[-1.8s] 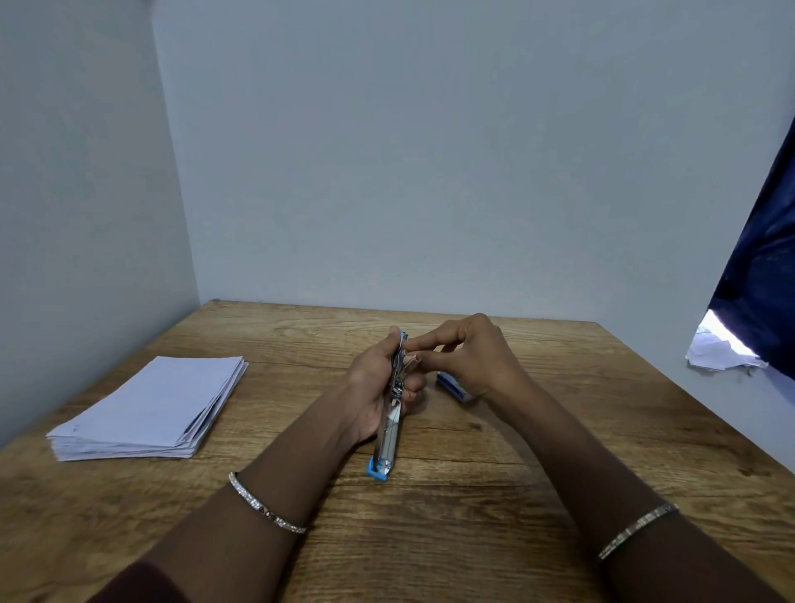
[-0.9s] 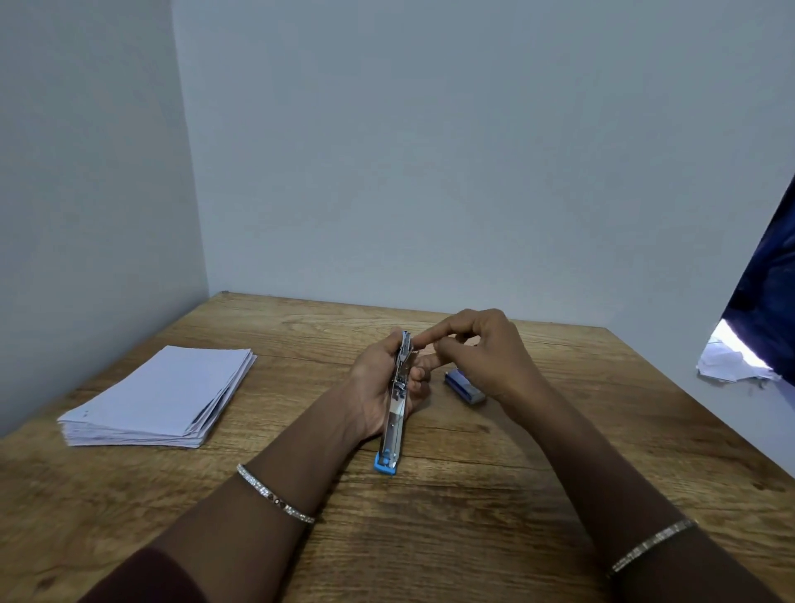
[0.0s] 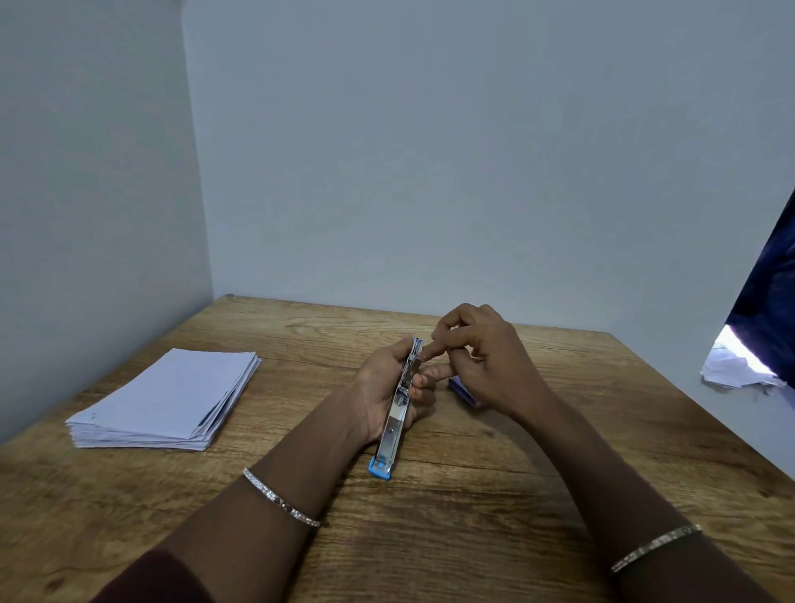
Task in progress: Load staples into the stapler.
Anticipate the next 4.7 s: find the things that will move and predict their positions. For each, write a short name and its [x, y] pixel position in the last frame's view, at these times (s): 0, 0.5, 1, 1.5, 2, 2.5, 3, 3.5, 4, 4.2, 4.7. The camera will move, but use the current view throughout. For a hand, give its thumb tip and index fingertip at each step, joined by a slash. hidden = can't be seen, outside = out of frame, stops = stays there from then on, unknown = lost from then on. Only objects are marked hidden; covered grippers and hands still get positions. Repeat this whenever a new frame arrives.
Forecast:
silver stapler with blue tips: [399, 408] [400, 410] [398, 409] [390, 406] [389, 408] [387, 407] [388, 406] [384, 405] [386, 399] [401, 393] [433, 381]
left hand: [416, 337]/[437, 356] [423, 337]/[442, 360] [430, 341]/[455, 358] [424, 338]/[463, 357] [422, 338]/[444, 365] [420, 329]/[459, 360] [416, 334]/[444, 364] [415, 332]/[451, 367] [407, 334]/[447, 353] [390, 325]/[417, 331] [394, 330]/[430, 332]
right hand: [460, 349]/[421, 352] [459, 356]/[422, 361] [464, 355]/[427, 351] [478, 351]/[433, 339] [452, 357]/[421, 352] [456, 354]/[421, 339] [442, 361]/[414, 353] [443, 366]/[421, 348] [450, 345]/[427, 338] [432, 324]/[424, 323] [422, 345]/[420, 337]

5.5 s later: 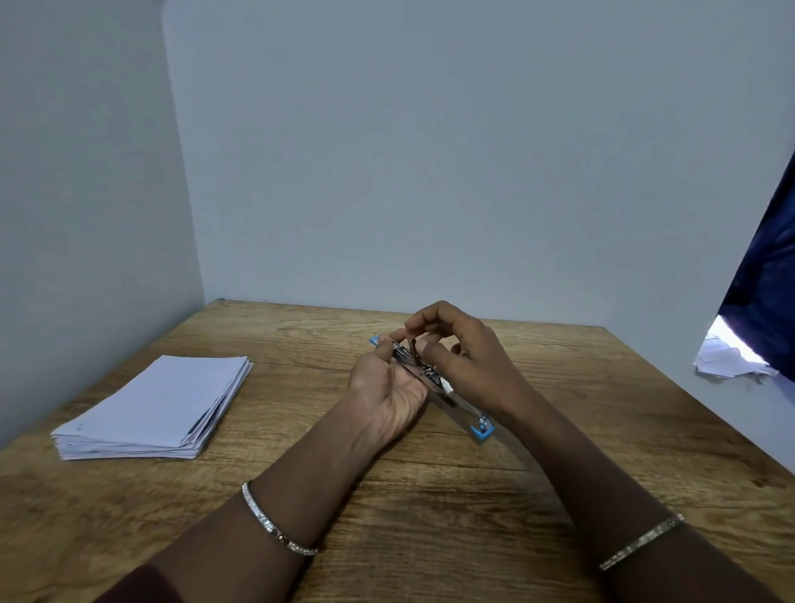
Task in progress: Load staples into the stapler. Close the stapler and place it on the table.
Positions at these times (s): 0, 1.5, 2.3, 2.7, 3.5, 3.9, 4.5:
silver stapler with blue tips: [436, 385] [433, 401] [410, 409] [402, 384] [416, 340] [424, 339] [427, 337]
left hand: [394, 330]/[438, 331] [419, 337]/[463, 339] [429, 343]/[464, 358] [382, 320]/[417, 318] [400, 320]/[422, 305] [415, 321]/[438, 308] [417, 318]/[436, 305]
right hand: [424, 345]/[411, 331] [428, 341]/[414, 334] [457, 311]/[443, 320] [433, 367]/[410, 340] [416, 337]/[415, 337] [423, 331]/[405, 342] [419, 328]/[407, 341]

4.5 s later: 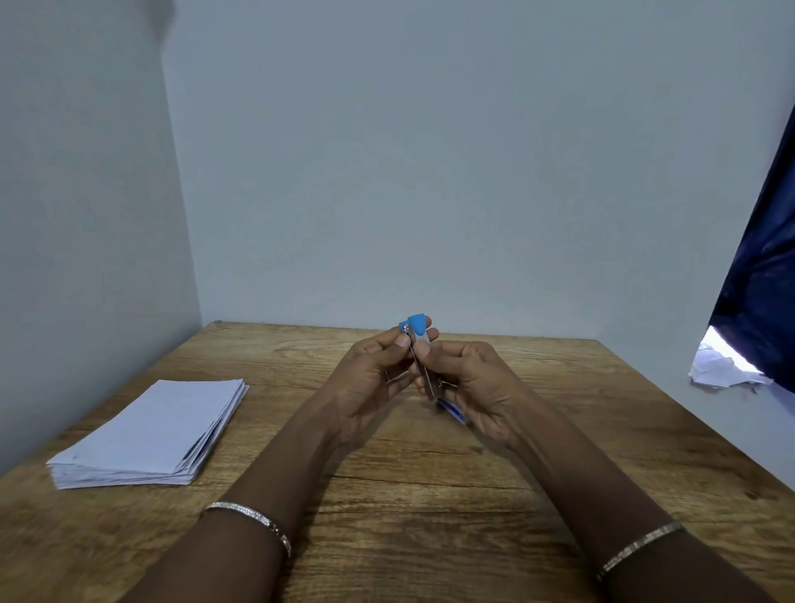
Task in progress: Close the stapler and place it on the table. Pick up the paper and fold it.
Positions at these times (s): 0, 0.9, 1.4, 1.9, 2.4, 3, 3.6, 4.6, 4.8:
silver stapler with blue tips: [422, 357] [407, 398] [411, 410] [417, 424] stops
white paper slip printed with 1342: [154, 426] [154, 426] [154, 426] [154, 426] [162, 425] [150, 433] [130, 429] [406, 328] [404, 352]
left hand: [412, 337]/[431, 324] [358, 361]/[376, 360] [291, 392]/[317, 377] [165, 481]/[146, 440] [112, 466]/[90, 478] [123, 473]/[65, 504] [47, 440]/[60, 437] [338, 331]/[337, 339] [373, 341]/[371, 332]
right hand: [414, 348]/[403, 361] [393, 396]/[421, 397] [366, 399]/[374, 416] [276, 422]/[283, 443] [283, 428]/[291, 449] [284, 422]/[291, 442] [278, 425]/[286, 443] [425, 325]/[427, 308] [423, 344]/[427, 327]

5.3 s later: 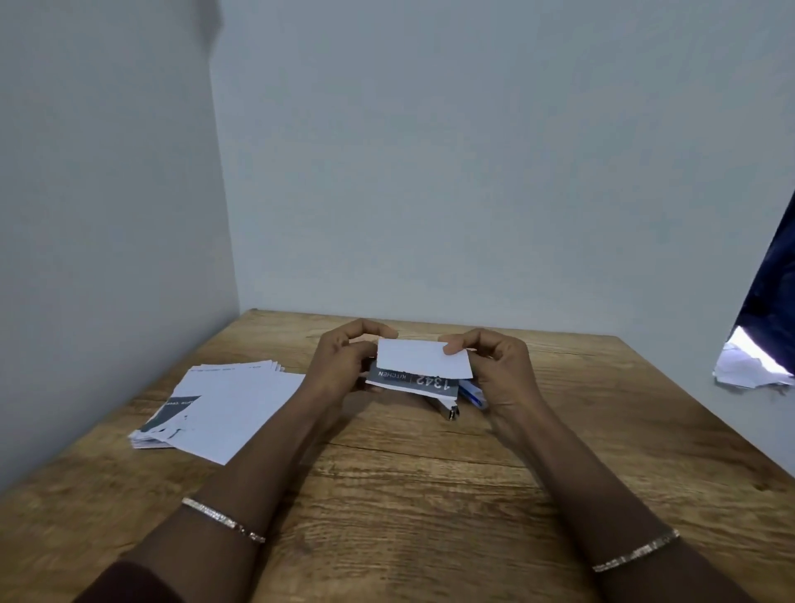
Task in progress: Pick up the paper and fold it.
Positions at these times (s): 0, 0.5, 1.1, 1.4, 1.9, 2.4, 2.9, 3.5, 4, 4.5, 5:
white paper slip printed with 1342: [420, 367] [414, 371] [405, 354] [408, 353] [409, 361] [405, 388] [415, 397] [448, 382] [434, 351] [435, 358] [409, 384]
left hand: [380, 350]/[397, 341] [405, 350]/[396, 333] [395, 341]/[382, 322] [396, 345]/[382, 322] [399, 345]/[395, 340] [409, 352]/[405, 369] [423, 356]/[422, 370] [416, 365]/[415, 383] [395, 342]/[397, 350] [404, 347]/[407, 356] [410, 348]/[408, 359]
right hand: [445, 357]/[445, 354] [459, 358]/[435, 356] [432, 351]/[433, 337] [433, 352]/[435, 337] [435, 359]/[436, 342] [425, 377]/[422, 352] [428, 341]/[429, 364] [469, 330]/[469, 351] [443, 350]/[449, 345] [444, 357]/[449, 350] [422, 375]/[421, 377]

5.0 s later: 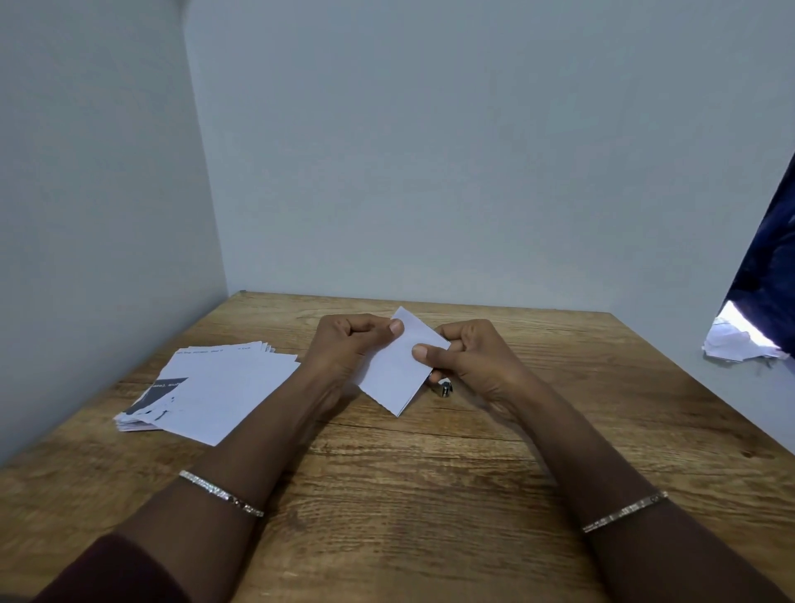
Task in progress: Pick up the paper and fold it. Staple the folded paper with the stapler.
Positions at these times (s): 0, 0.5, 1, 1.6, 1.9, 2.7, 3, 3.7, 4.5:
silver stapler with blue tips: [443, 387] [443, 387] [417, 357] [419, 352] [415, 353] [415, 356] [416, 360] [420, 352] [424, 354]
white paper slip printed with 1342: [401, 362] [414, 321] [391, 305] [382, 303] [391, 306] [398, 309] [397, 313] stops
left hand: [402, 325]/[400, 336] [407, 340]/[399, 349] [387, 321]/[382, 329] [378, 318]/[378, 318] [386, 321]/[385, 325] [391, 326]/[393, 332] [392, 329]/[391, 336] [387, 329]/[386, 327] [390, 329]/[391, 325]
right hand: [414, 353]/[414, 354] [442, 313]/[439, 327] [415, 367]/[425, 357] [418, 355]/[408, 351] [414, 356]/[405, 350] [415, 354]/[407, 351] [416, 360]/[408, 359] [418, 352]/[408, 349] [422, 359]/[412, 354]

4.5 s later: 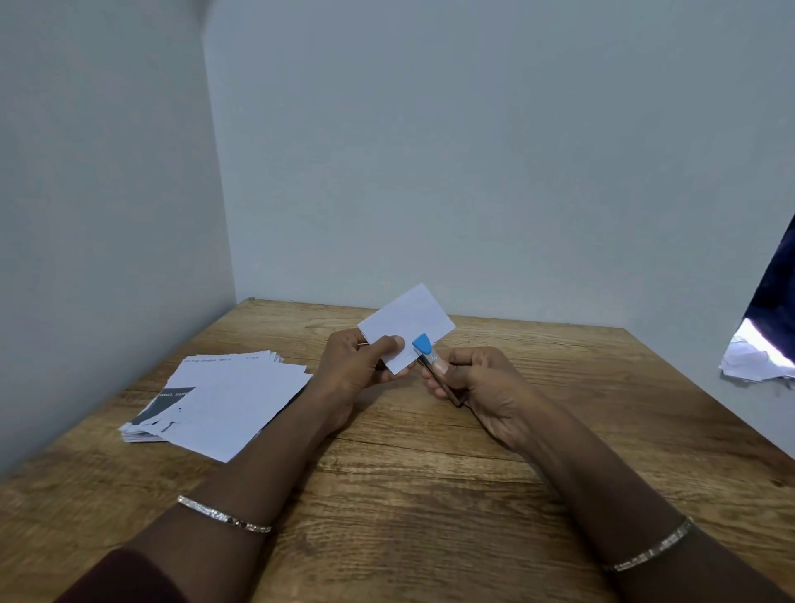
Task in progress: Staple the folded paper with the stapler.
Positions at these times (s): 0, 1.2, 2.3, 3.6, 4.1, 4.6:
silver stapler with blue tips: [439, 369] [444, 365] [445, 368] [457, 392] stops
white paper slip printed with 1342: [406, 327] [402, 330] [406, 331] [394, 323] [415, 344] [426, 361]
left hand: [401, 341]/[401, 337] [397, 340]/[395, 330] [401, 345]/[398, 333] [396, 340]/[388, 327] [399, 321]/[387, 315] [416, 338]/[417, 343]
right hand: [433, 372]/[422, 367] [436, 360]/[427, 362] [442, 368]/[432, 368] [441, 351]/[442, 323] [444, 340]/[436, 343] [446, 334]/[426, 326]

